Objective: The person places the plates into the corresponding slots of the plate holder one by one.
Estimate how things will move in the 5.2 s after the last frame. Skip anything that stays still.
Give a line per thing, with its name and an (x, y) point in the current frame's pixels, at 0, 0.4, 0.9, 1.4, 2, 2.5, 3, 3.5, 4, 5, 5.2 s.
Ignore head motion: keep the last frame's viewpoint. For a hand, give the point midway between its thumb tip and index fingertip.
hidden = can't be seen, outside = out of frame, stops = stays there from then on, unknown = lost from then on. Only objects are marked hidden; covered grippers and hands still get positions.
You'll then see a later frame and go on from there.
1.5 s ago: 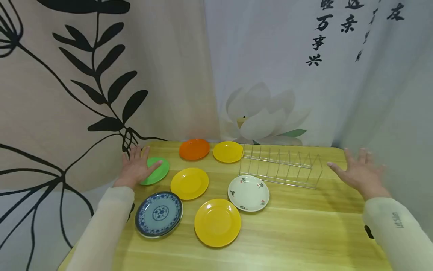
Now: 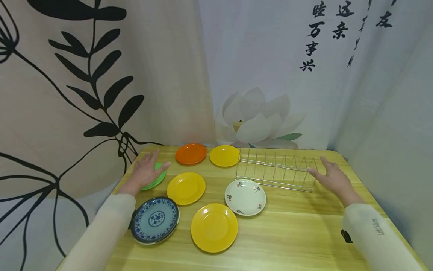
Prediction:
blue patterned ceramic plate: (155, 220) (155, 220) (155, 220) (155, 220) (155, 220) (155, 220) (155, 219) (155, 219) (154, 218) (150, 208) (150, 202)
left hand: (160, 156) (162, 160) (162, 164) (159, 167) (147, 186) (141, 199) (141, 208) (140, 209) (138, 207) (131, 198) (131, 194)

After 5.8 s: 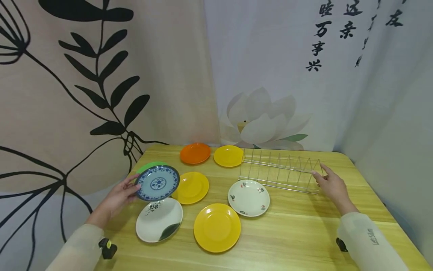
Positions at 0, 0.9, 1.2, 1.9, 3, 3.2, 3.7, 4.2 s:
blue patterned ceramic plate: (158, 183) (204, 159) (225, 153) (251, 148) (289, 149) (292, 150) (301, 152) (306, 159)
left hand: (137, 178) (184, 156) (205, 149) (231, 145) (270, 141) (274, 141) (285, 142) (291, 145)

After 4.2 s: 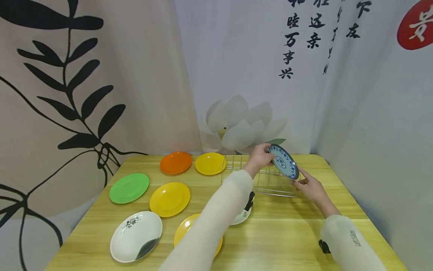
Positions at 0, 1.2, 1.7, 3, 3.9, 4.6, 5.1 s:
blue patterned ceramic plate: (283, 162) (292, 162) (293, 165) (296, 173) stops
white plate with small flowers: (242, 214) (242, 214) (242, 214) (242, 214) (242, 214) (242, 214) (221, 211)
left hand: (269, 149) (289, 147) (292, 149) (238, 150) (212, 167) (208, 190) (210, 194)

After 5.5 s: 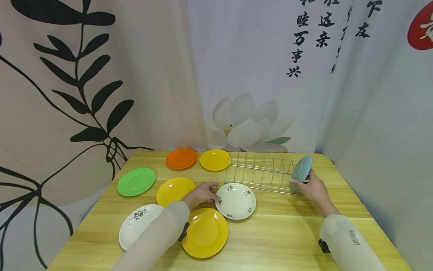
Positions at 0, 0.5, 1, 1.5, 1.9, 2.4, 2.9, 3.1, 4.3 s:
white plate with small flowers: (235, 201) (235, 202) (236, 201) (237, 200) (237, 200) (237, 200) (237, 200) (238, 201) (267, 156)
left hand: (216, 191) (216, 192) (216, 190) (216, 190) (219, 191) (218, 192) (219, 190) (221, 190) (247, 148)

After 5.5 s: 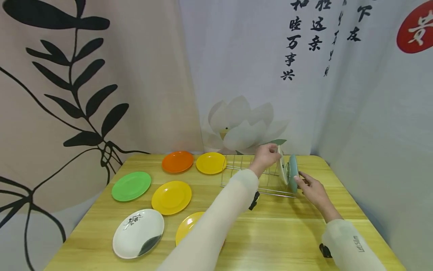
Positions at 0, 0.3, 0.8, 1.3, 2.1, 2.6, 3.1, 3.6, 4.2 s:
left hand: (276, 150) (274, 151) (257, 148) (224, 149) (127, 191) (111, 218) (114, 225) (116, 228) (117, 223)

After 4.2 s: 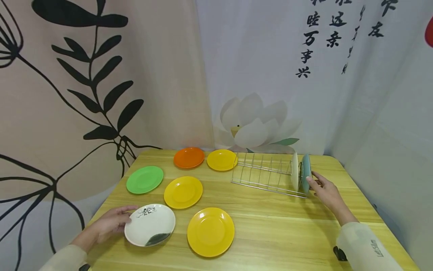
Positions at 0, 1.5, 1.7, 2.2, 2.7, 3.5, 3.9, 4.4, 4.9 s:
white plate with dark green patch: (150, 225) (223, 158) (233, 156) (263, 151) (278, 156) (284, 170) stops
left hand: (131, 214) (203, 150) (214, 147) (245, 141) (265, 143) (271, 151) (252, 150) (223, 159) (200, 177)

